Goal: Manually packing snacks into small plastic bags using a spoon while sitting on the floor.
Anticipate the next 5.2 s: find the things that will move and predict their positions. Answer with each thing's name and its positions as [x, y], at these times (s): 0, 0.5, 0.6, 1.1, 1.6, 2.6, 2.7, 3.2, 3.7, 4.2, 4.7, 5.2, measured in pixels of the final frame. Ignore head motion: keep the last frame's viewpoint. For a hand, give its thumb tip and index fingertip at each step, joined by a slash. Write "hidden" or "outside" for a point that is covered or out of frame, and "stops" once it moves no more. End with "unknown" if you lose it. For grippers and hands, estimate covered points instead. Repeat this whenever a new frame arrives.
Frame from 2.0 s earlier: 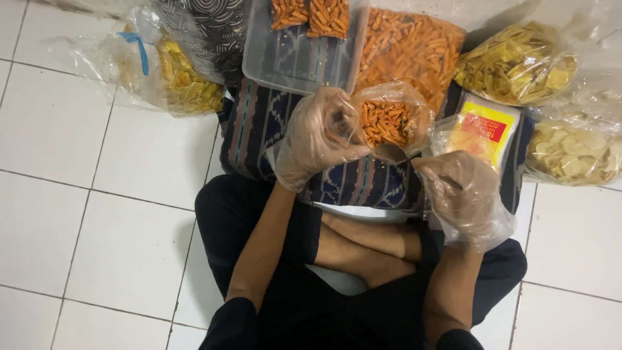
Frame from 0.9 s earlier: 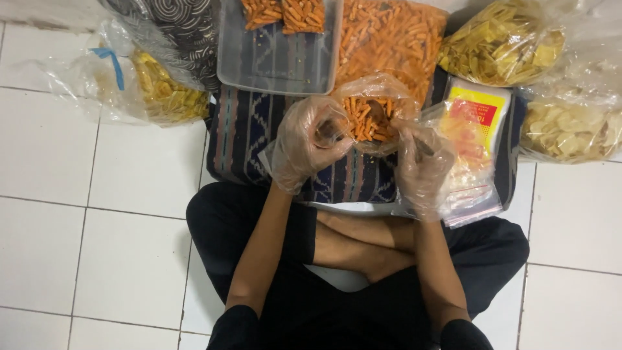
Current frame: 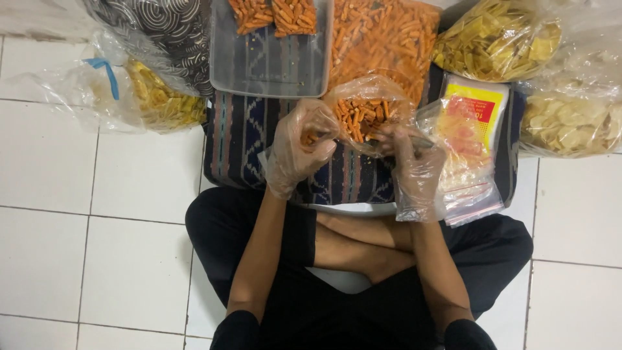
metal spoon: [391, 137] [393, 129] [397, 126] [423, 136] [394, 134] [411, 123] [410, 124] [414, 123] [426, 131] [390, 143] [401, 147] [420, 135]
small clear zip bag of orange snacks: [312, 138] [305, 136] [304, 137] [314, 138] [316, 139] [325, 138] [325, 139] [327, 142] [332, 143] [343, 140] [331, 138] [244, 129]
left hand: [343, 140]/[340, 118] [330, 140]/[329, 112] [331, 141]/[330, 111] [346, 150]/[336, 126] [350, 144]/[341, 122] [359, 148]/[336, 116] [359, 150]/[336, 116] [359, 149]/[333, 117] [359, 147]/[337, 126] [346, 146]/[330, 123] [359, 145]/[338, 114] [276, 125]/[260, 99]
right hand: [396, 124]/[386, 128] [414, 120]/[400, 122] [417, 119]/[405, 124] [428, 131]/[421, 139] [395, 123]/[385, 131] [430, 111]/[415, 122] [431, 111]/[417, 122] [435, 114]/[421, 118] [451, 125]/[434, 138] [413, 135]/[404, 145] [418, 143]/[406, 151] [431, 130]/[421, 129]

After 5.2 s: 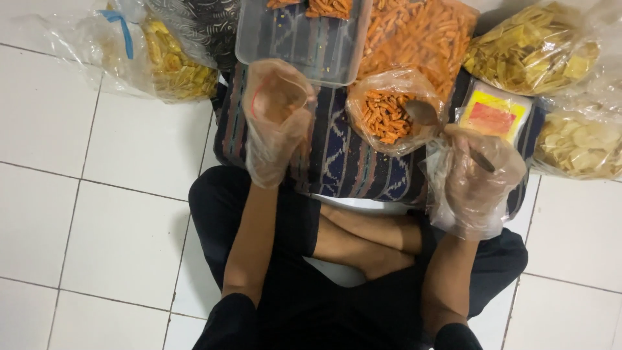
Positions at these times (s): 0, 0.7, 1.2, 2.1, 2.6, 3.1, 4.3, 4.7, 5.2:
metal spoon: [451, 134] [433, 135] [426, 128] [439, 124] [459, 127] [469, 135] [418, 143] [451, 131] [412, 131]
small clear zip bag of orange snacks: [278, 103] [350, 122] [352, 120] [334, 117] [348, 123] [358, 123] [367, 123] [346, 112] [353, 119]
left hand: [312, 104]/[299, 74] [382, 139]/[367, 100] [385, 124]/[363, 92] [366, 145]/[352, 79] [379, 142]/[364, 91] [381, 132]/[368, 96] [382, 130]/[371, 101] [379, 124]/[369, 93] [386, 127]/[372, 96]
right hand: [464, 131]/[451, 129] [437, 134]/[427, 126] [422, 122]/[418, 123] [457, 118]/[449, 125] [486, 117]/[470, 124] [501, 133]/[482, 142] [419, 147]/[411, 149] [459, 129]/[452, 130] [418, 130]/[411, 126]

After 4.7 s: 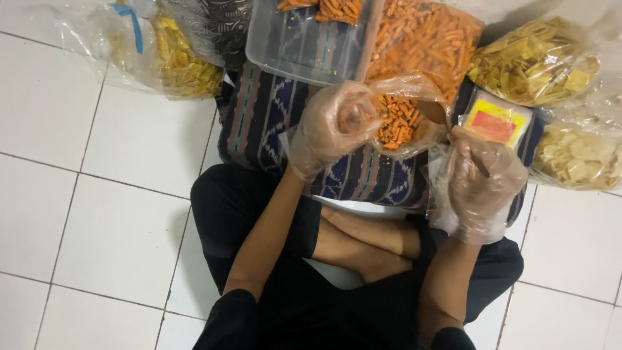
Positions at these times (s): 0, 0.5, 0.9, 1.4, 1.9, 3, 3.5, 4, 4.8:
metal spoon: [456, 138] [417, 137] [437, 136] [447, 134] [434, 137] [454, 151] [426, 149] [437, 155] [431, 152]
small clear zip bag of orange snacks: [354, 116] [361, 123] [329, 119] [311, 109] [339, 112] [349, 120] [350, 119] [353, 123] [362, 128]
left hand: [386, 129]/[376, 98] [393, 132]/[380, 101] [354, 108]/[349, 90] [343, 103]/[333, 76] [366, 117]/[359, 86] [377, 139]/[366, 91] [376, 150]/[365, 96] [383, 150]/[373, 99] [391, 149]/[374, 101]
right hand: [464, 136]/[457, 137] [422, 136]/[416, 132] [441, 133]/[430, 131] [459, 128]/[448, 122] [444, 128]/[427, 135] [476, 148]/[472, 151] [435, 142]/[425, 149] [443, 151]/[438, 152] [446, 147]/[441, 144]

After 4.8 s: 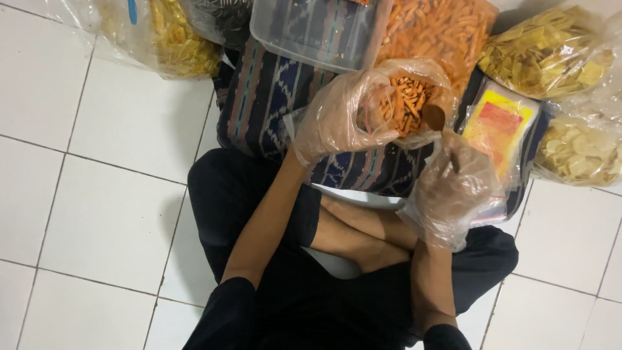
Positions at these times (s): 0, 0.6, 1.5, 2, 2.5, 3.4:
metal spoon: [443, 142] [431, 127] [449, 116] [461, 118] [468, 116] [481, 124]
small clear zip bag of orange snacks: [373, 114] [374, 115] [384, 117] [376, 104] [377, 108] [390, 108]
left hand: [402, 137]/[388, 86] [402, 142]/[388, 91] [413, 144]/[404, 92] [403, 114]/[389, 85] [403, 140]/[393, 78] [418, 128]/[406, 85]
right hand: [459, 137]/[455, 133] [424, 134]/[423, 130] [450, 123]/[447, 121] [478, 114]/[458, 115] [482, 108]/[465, 113] [510, 122]/[484, 131]

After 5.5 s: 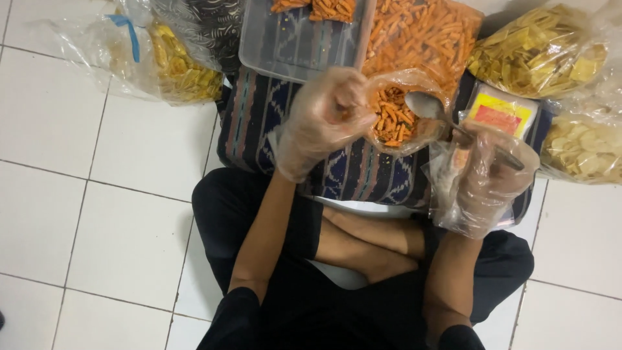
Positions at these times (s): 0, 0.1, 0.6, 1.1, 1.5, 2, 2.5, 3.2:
metal spoon: [462, 131] [464, 131] [456, 127] [452, 115] [453, 116] [425, 127] [439, 115] [443, 122]
small clear zip bag of orange snacks: [342, 109] [324, 111] [317, 102] [368, 115] [370, 121] [361, 117] stops
left hand: [375, 110]/[366, 80] [359, 110]/[347, 69] [344, 89]/[329, 57] [394, 116]/[390, 87] [398, 111]/[385, 92] [399, 117]/[380, 92] [401, 115]/[380, 92] [383, 118]/[379, 97]
right hand: [483, 132]/[467, 127] [483, 132]/[470, 129] [475, 127]/[477, 131] [452, 111]/[443, 113] [461, 112]/[449, 116] [429, 116]/[423, 125] [440, 115]/[438, 112] [464, 116]/[441, 117]

